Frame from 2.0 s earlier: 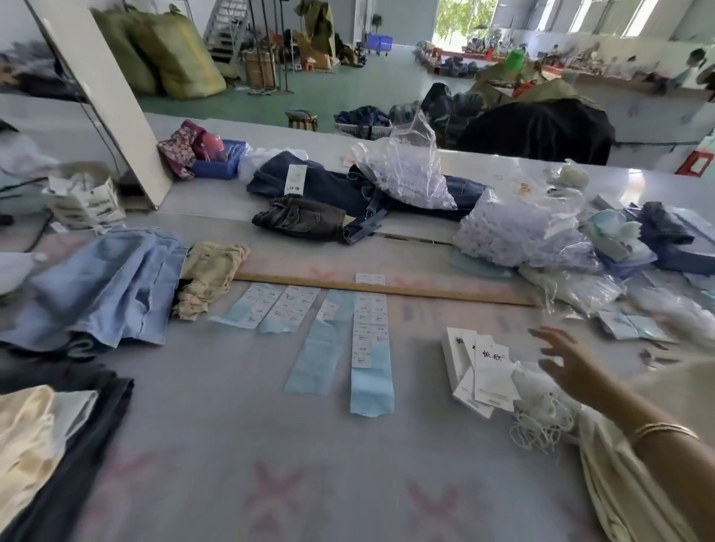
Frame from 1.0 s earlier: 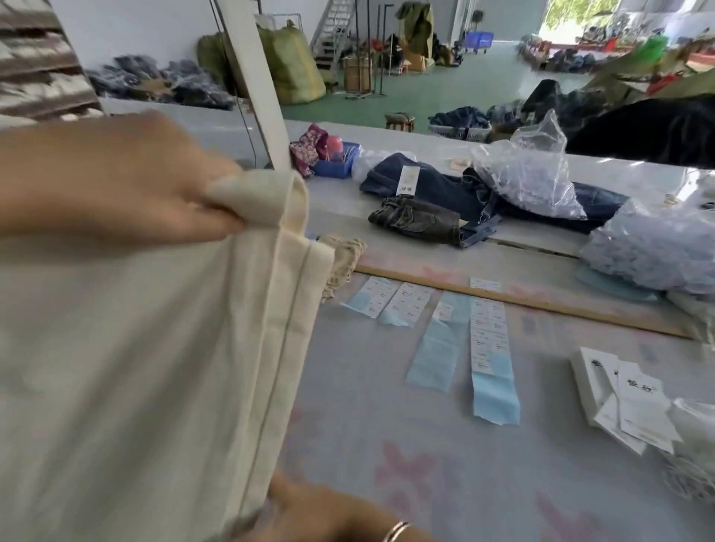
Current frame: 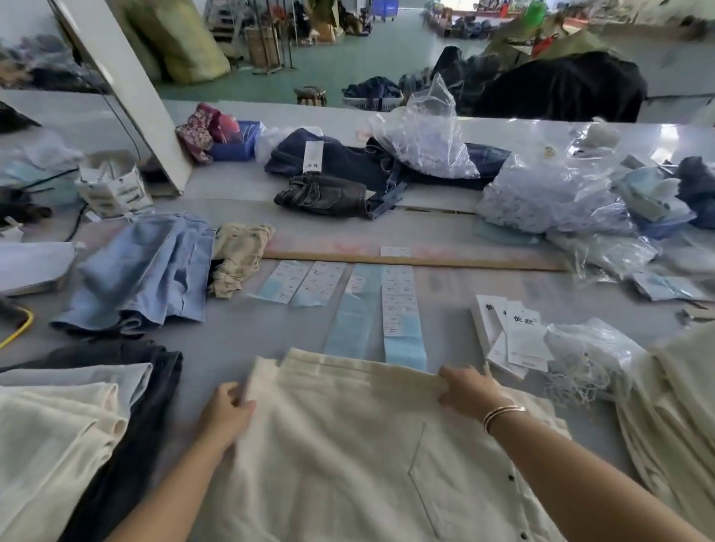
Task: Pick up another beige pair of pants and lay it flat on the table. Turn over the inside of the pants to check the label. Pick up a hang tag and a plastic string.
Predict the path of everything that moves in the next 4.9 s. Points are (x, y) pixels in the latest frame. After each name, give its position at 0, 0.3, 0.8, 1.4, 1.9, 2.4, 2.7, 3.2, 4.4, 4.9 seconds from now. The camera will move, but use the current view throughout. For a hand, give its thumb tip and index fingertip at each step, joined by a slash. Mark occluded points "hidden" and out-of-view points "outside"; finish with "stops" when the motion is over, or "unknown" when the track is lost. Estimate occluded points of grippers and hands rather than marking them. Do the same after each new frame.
beige pants: (374, 458) (392, 456) (387, 457) (348, 470) (345, 473) (338, 475) (341, 476) (345, 473) (385, 424) (385, 424)
left hand: (256, 408)/(239, 394) (339, 434)/(326, 433) (352, 432)/(350, 420) (384, 421)/(406, 445) (403, 417)/(433, 434) (406, 469)/(424, 455) (409, 481)/(434, 462) (422, 492)/(440, 465) (425, 493)/(413, 416) (423, 488)/(408, 403)
right hand: (443, 394)/(441, 379) (514, 413)/(528, 400) (524, 459)/(514, 451) (422, 436)/(391, 413) (400, 436)/(405, 412) (462, 426)/(446, 433) (478, 416)/(468, 422) (482, 416)/(473, 417) (523, 367)/(521, 346) (529, 344)/(534, 356)

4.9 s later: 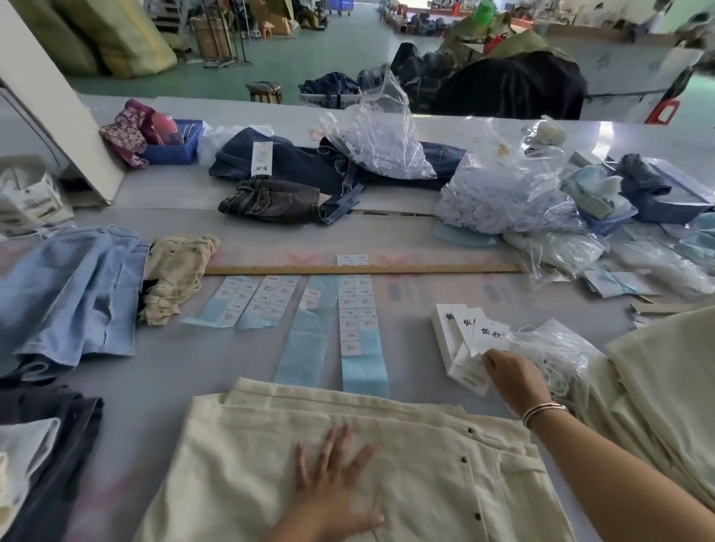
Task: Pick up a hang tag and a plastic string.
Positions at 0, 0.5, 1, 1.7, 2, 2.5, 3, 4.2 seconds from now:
white hang tag: (488, 340) (488, 340) (488, 340) (482, 340) (479, 350) (553, 293) (345, 387) (346, 433)
small white label sticker: (350, 348) (350, 348) (350, 348) (350, 348) (350, 348) (350, 348) hidden (354, 314)
left hand: (385, 532)/(368, 431) (334, 385)/(357, 389) (362, 411)/(376, 413) (473, 375)/(466, 340) (469, 376)/(467, 337) (474, 379)/(476, 364) (354, 356)/(354, 364) (352, 401)/(357, 380)
right hand: (490, 357)/(495, 369) (383, 394)/(386, 387) (537, 302)/(541, 310) (474, 358)/(479, 358) (477, 348)/(476, 356) (595, 283)/(598, 291) (387, 357)/(387, 356) (360, 314)/(367, 314)

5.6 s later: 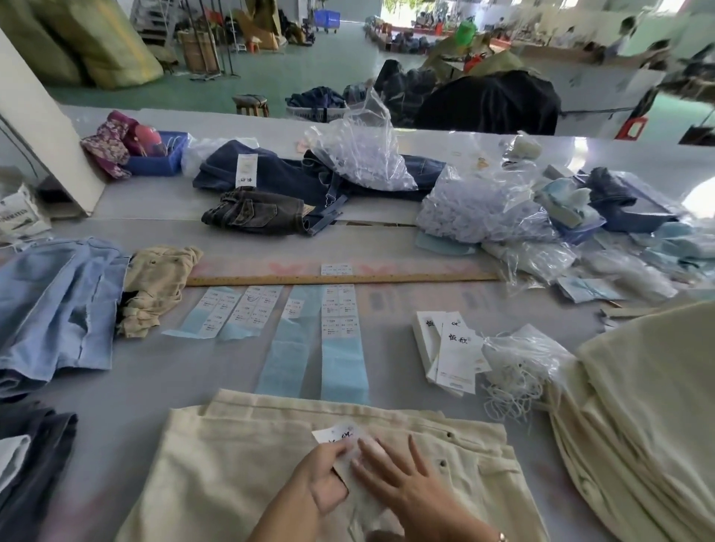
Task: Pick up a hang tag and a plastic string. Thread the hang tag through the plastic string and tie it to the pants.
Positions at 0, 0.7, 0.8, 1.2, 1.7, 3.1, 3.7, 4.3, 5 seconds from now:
white hang tag: (352, 464) (370, 470) (370, 467) (375, 473) (388, 470) (358, 495) (352, 510) (373, 513) outside
white plastic string: hidden hidden hidden (500, 337) (368, 439) (378, 434) (366, 429) (423, 450) (485, 473)
small white label sticker: hidden (371, 492) (370, 490) (373, 493) hidden hidden (348, 531) outside outside
left hand: (355, 442)/(378, 451) (372, 458)/(377, 457) (371, 458)/(376, 456) (371, 463)/(370, 421) (357, 418)/(389, 430) (367, 463)/(375, 458) (363, 463)/(366, 429) (367, 457)/(368, 456) (482, 462)/(480, 461)
right hand: (372, 520)/(362, 465) (488, 385)/(485, 388) (490, 387)/(482, 386) (502, 337)/(498, 339) (395, 437)/(394, 443) (379, 430)/(377, 437) (362, 446)/(358, 454) (384, 476)/(362, 474) (473, 481)/(469, 475)

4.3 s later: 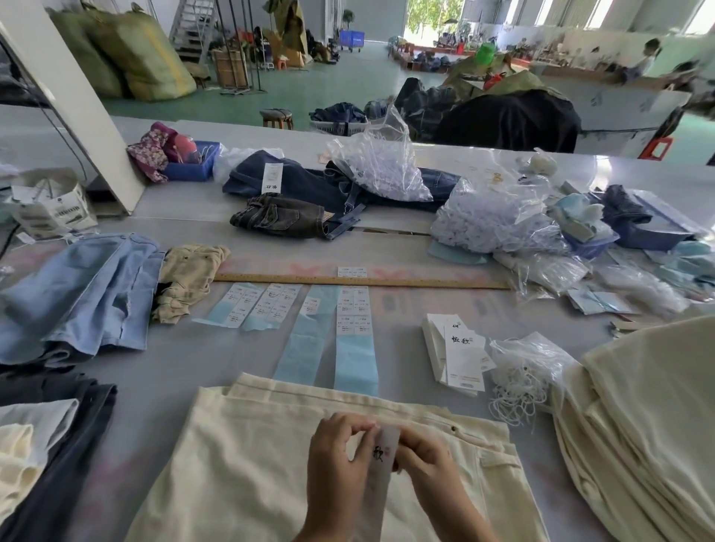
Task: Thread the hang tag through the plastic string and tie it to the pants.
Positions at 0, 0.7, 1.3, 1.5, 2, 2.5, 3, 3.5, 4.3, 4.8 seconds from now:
white hang tag: (378, 481) (465, 524) (486, 538) (487, 537) (474, 522) (474, 510) (473, 493) (493, 496) (474, 469) (480, 480)
white plastic string: (425, 427) (482, 453) (503, 476) (501, 473) (498, 458) (499, 456) (522, 442) (519, 424) (508, 427) (517, 428)
small white label sticker: (406, 508) (462, 528) (473, 538) (474, 537) (465, 533) (462, 517) hidden hidden hidden hidden
left hand: (374, 433)/(375, 430) (480, 443)/(478, 442) (496, 462)/(488, 451) (494, 451)/(491, 452) (490, 450)/(487, 471) (489, 430)/(488, 432) (510, 445)/(512, 444) (509, 423)/(513, 423) (507, 426)/(506, 434) (518, 422)/(520, 431)
right hand: (389, 450)/(370, 444) (471, 461)/(467, 453) (506, 478)/(502, 500) (502, 484)/(503, 504) (499, 475)/(492, 471) (517, 479)/(501, 469) (533, 445)/(526, 427) (524, 412)/(510, 405) (509, 420)/(495, 413) (522, 418)/(496, 410)

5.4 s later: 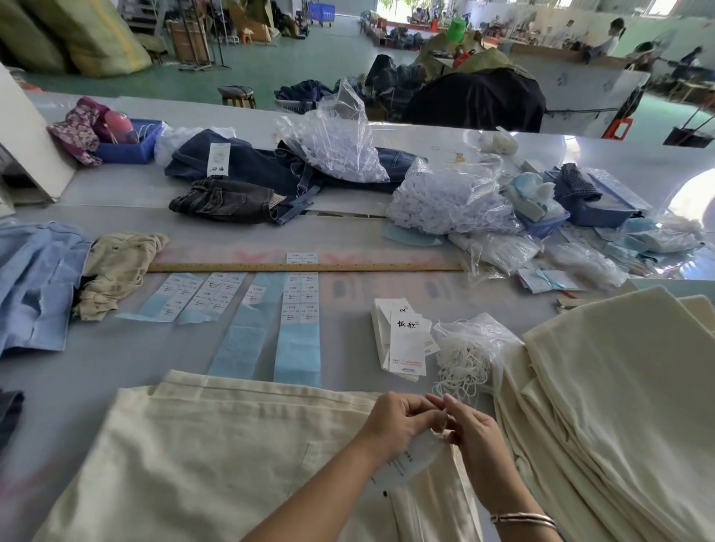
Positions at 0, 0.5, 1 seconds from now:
white hang tag: (404, 463) (401, 487) (405, 468)
left hand: (441, 412)/(441, 420) (450, 411)/(445, 418) (372, 416)/(367, 403)
right hand: (440, 400)/(420, 401) (442, 404)/(419, 400) (457, 409)/(440, 411)

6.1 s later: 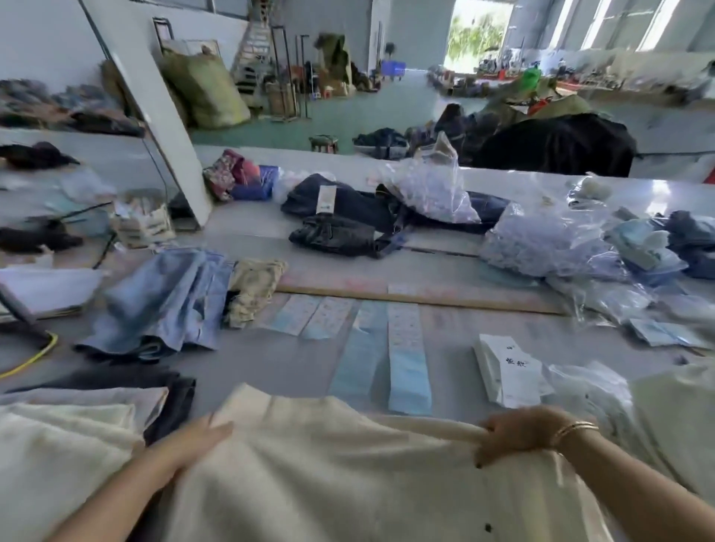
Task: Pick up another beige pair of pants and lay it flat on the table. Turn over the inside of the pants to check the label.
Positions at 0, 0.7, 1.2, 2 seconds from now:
beige pants: (369, 481) (378, 492) (336, 486) (337, 506)
left hand: (232, 425)/(219, 416) (338, 466)/(324, 423) (436, 473)/(420, 453) (450, 477)/(422, 420)
right hand: (474, 464)/(475, 447) (524, 529)/(530, 536) (418, 489)/(404, 467) (453, 503)/(417, 472)

